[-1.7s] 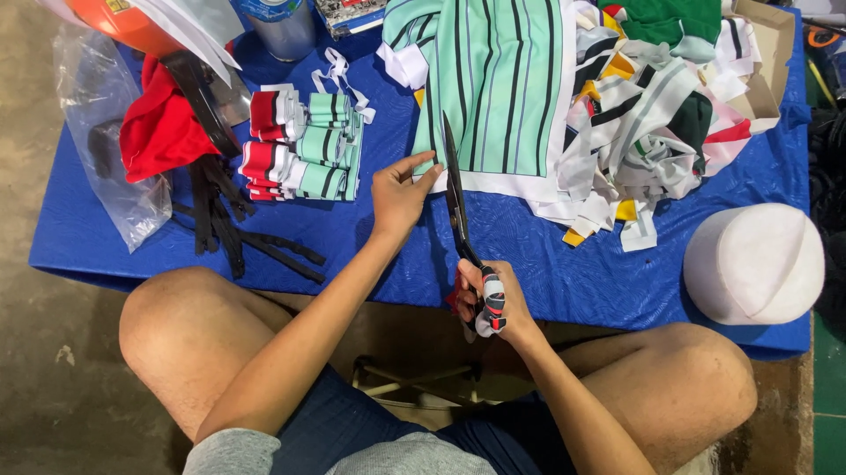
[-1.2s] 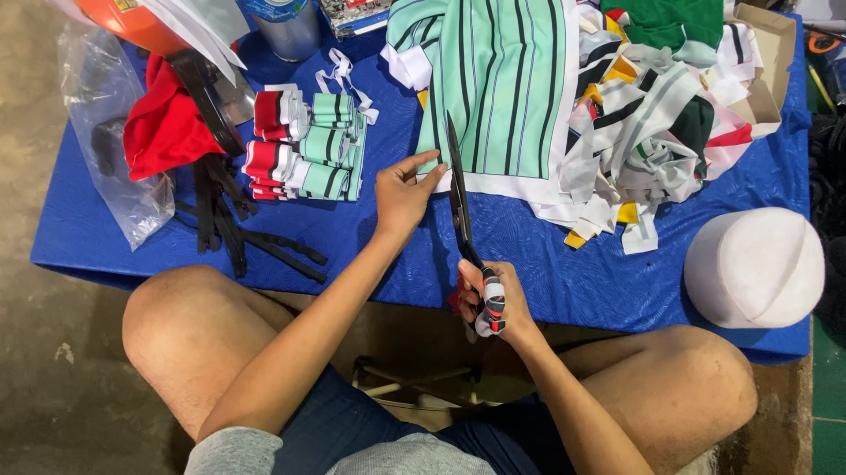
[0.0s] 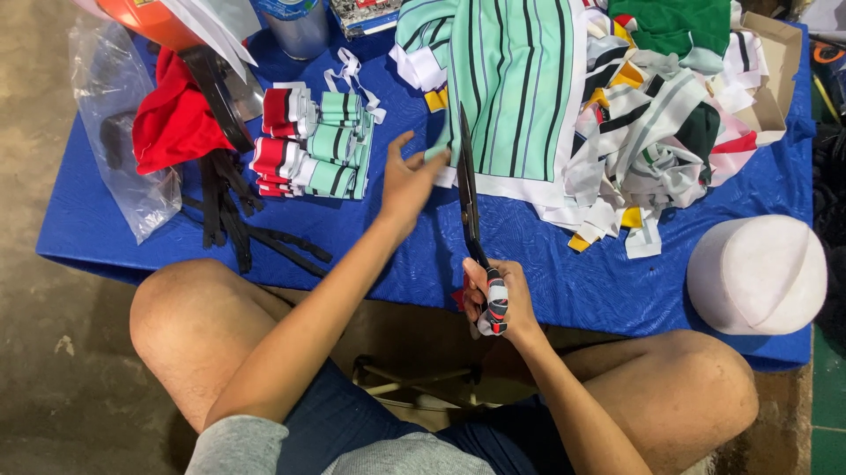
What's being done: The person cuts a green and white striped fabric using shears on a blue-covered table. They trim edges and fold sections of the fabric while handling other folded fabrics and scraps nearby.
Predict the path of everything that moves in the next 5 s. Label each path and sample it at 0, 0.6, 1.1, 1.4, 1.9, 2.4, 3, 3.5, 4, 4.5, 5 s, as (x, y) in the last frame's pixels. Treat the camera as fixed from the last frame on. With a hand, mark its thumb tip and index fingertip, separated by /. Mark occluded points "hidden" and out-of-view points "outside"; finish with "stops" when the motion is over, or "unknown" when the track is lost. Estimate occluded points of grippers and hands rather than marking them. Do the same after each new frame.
left hand: (452, 152)/(416, 137) (444, 131)/(439, 133) (449, 155)/(447, 151) (453, 158)/(449, 154) (457, 158)/(452, 155) (450, 162)/(451, 165) (449, 159)/(453, 162) (449, 156)/(455, 161) (449, 157)/(455, 161) (450, 156)/(454, 161) (447, 130)/(450, 139)
right hand: (462, 260)/(468, 289) (465, 267)/(461, 296) (476, 259)/(460, 285) (474, 257)/(457, 284) (472, 257)/(459, 286) (465, 262)/(457, 288) (471, 263)/(459, 290) (480, 260)/(463, 289) (480, 263)/(463, 285) (470, 268)/(464, 290) (471, 266)/(463, 295)

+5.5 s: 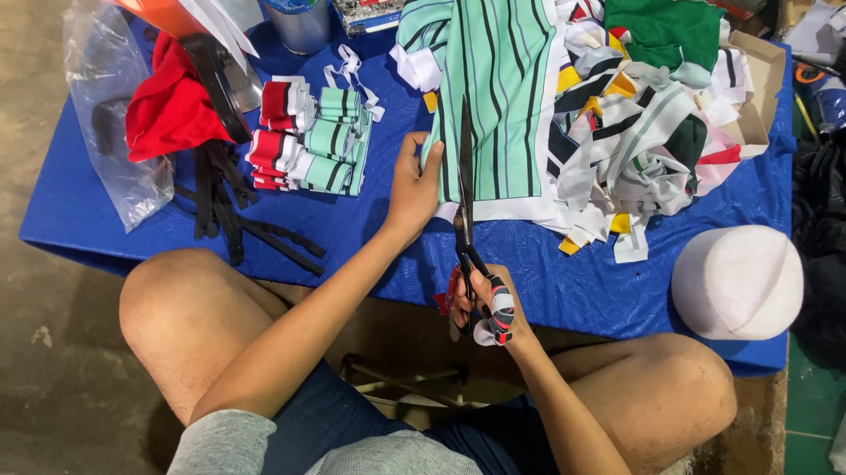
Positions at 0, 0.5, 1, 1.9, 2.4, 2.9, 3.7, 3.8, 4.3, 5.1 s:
left hand: (432, 147)/(438, 147) (434, 149)/(438, 148) (435, 148)/(438, 150) (436, 150)/(438, 149) (443, 155)/(442, 151) (444, 155)/(443, 152) (437, 112)/(435, 133) (439, 102)/(437, 124) (433, 124)/(437, 129) (436, 134)/(438, 130)

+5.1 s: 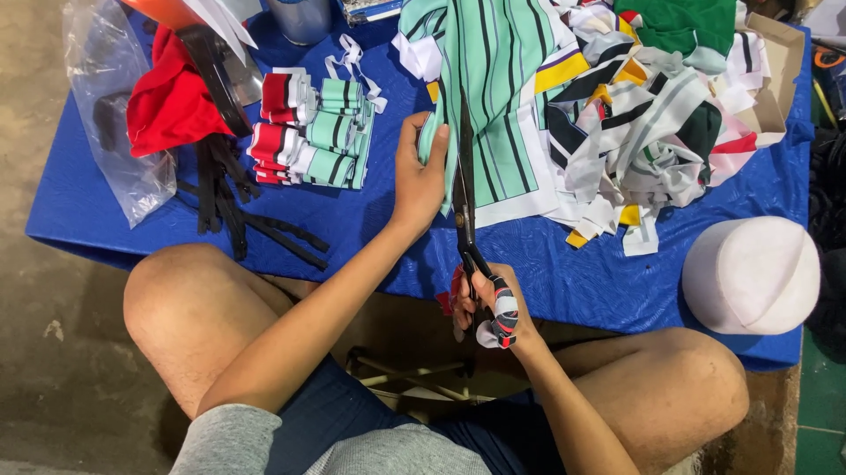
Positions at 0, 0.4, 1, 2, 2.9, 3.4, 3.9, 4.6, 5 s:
left hand: (438, 126)/(441, 122) (439, 129)/(441, 129) (437, 130)/(440, 130) (434, 132)/(439, 132) (437, 131)/(441, 134) (439, 103)/(450, 117) (426, 135)/(434, 125) (433, 141)/(437, 124) (432, 143)/(435, 126)

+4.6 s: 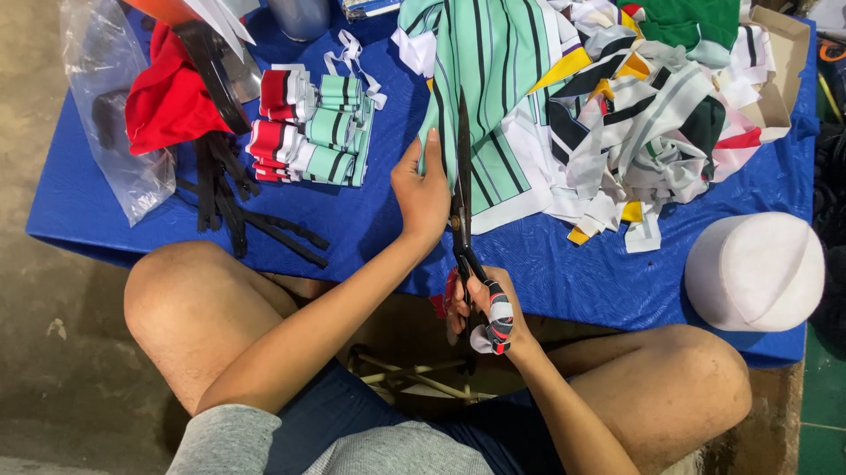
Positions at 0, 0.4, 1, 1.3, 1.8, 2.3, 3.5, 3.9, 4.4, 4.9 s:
left hand: (433, 138)/(437, 121) (432, 140)/(435, 123) (433, 137)/(435, 118) (433, 134)/(435, 116) (435, 136)/(437, 117) (432, 133)/(435, 113) (417, 119)/(430, 112) (427, 132)/(439, 117) (427, 137)/(435, 121) (427, 142)/(433, 126)

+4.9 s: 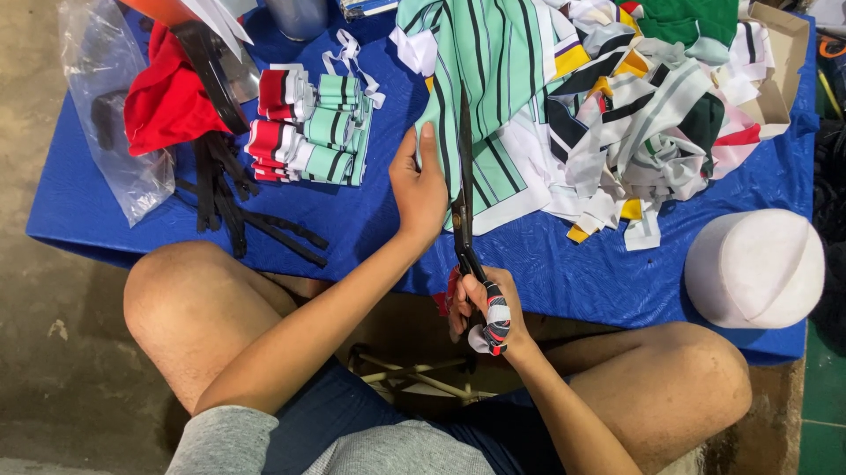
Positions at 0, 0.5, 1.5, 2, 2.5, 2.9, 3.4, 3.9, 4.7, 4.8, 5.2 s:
left hand: (425, 141)/(432, 125) (425, 137)/(433, 120) (419, 125)/(422, 111) (425, 140)/(426, 125) (425, 141)/(426, 124) (424, 141)/(424, 125) (424, 141)/(425, 124) (427, 127)/(441, 131) (422, 125)/(434, 116) (422, 132)/(434, 123) (423, 139)/(432, 139)

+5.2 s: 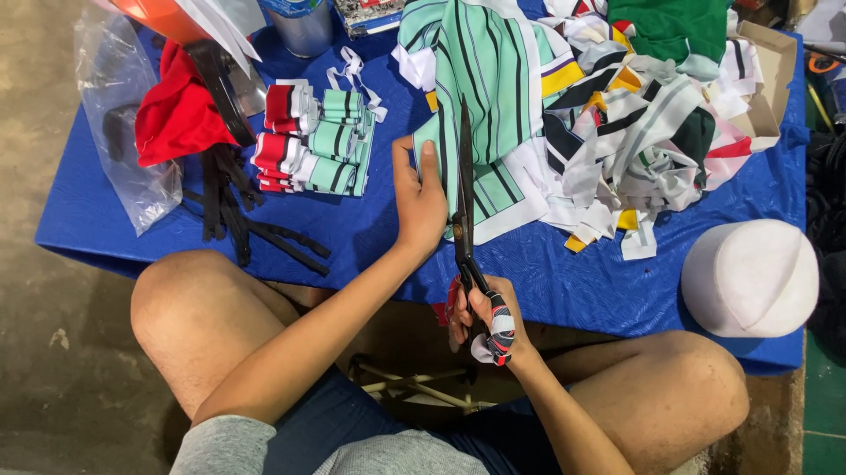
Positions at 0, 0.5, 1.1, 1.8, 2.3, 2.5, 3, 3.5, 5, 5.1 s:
left hand: (423, 151)/(432, 150) (423, 154)/(431, 163) (420, 157)/(428, 168) (421, 155)/(429, 167) (424, 153)/(430, 165) (423, 151)/(429, 165) (434, 97)/(443, 102) (407, 116)/(413, 116) (407, 123)/(415, 121) (406, 123)/(414, 121)

